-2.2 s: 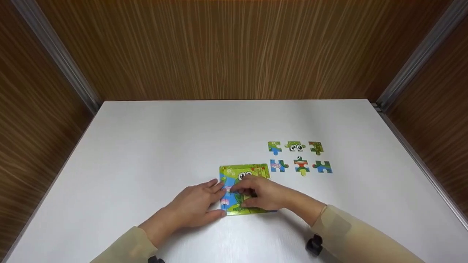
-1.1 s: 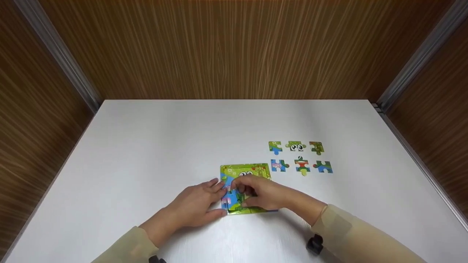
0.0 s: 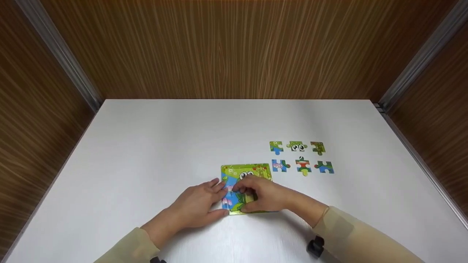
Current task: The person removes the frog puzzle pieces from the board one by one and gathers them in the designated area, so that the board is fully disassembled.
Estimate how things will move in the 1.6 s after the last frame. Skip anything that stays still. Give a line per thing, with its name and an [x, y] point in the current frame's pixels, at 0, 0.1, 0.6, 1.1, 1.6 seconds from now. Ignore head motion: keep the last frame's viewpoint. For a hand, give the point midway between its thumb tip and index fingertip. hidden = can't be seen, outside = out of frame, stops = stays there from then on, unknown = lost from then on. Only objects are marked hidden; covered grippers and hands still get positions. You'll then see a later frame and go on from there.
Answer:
blue and lime corner puzzle piece: [235, 202] [235, 202] [236, 202] [235, 201] [240, 189]
right hand: [241, 199] [241, 199] [243, 200] [243, 199] [250, 189]

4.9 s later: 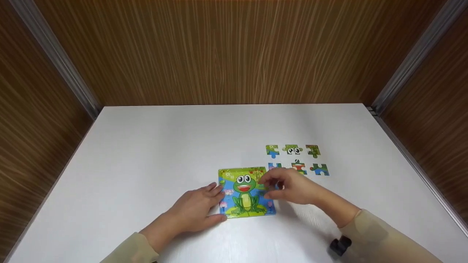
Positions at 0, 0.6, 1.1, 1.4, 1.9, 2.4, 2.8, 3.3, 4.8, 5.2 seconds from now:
right hand: [266, 189] [254, 201] [253, 203] stops

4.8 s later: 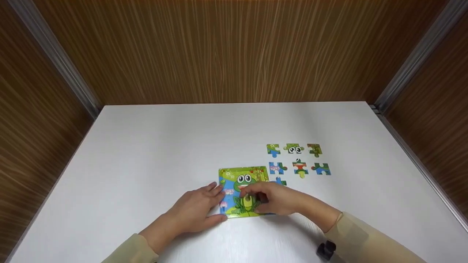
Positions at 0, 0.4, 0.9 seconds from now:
frog belly puzzle piece: [248, 204] [247, 202] [253, 190]
right hand: [251, 203] [250, 201] [257, 190]

